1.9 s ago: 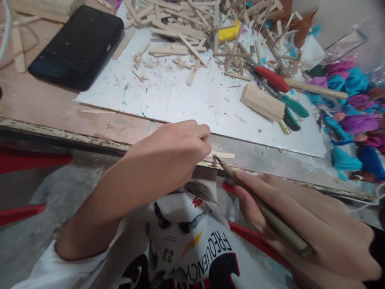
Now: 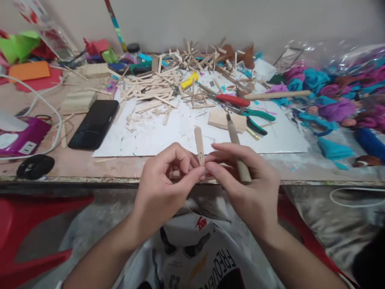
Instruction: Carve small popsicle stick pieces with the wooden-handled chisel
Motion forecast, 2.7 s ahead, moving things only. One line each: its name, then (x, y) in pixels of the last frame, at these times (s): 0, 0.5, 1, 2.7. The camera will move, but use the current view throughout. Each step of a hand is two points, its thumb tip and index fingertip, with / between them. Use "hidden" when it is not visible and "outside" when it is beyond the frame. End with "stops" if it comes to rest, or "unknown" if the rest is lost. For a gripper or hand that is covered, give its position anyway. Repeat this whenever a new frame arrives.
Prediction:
wooden-handled chisel: (237, 148) (209, 148) (241, 170) (229, 173)
notched popsicle stick: (200, 150) (195, 171) (200, 181) (197, 177)
left hand: (200, 166)/(185, 176) (172, 168)/(180, 177) (186, 192)/(190, 175) (178, 182)/(189, 172)
right hand: (207, 162)/(211, 148) (203, 164)/(195, 167) (245, 176)/(227, 159) (229, 175)/(208, 166)

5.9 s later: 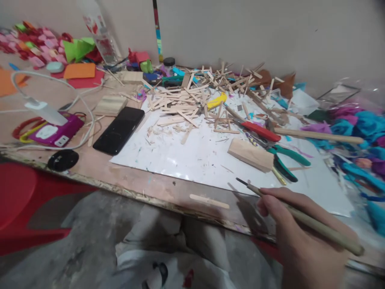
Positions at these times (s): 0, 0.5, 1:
wooden-handled chisel: (295, 214) (286, 230) (278, 244)

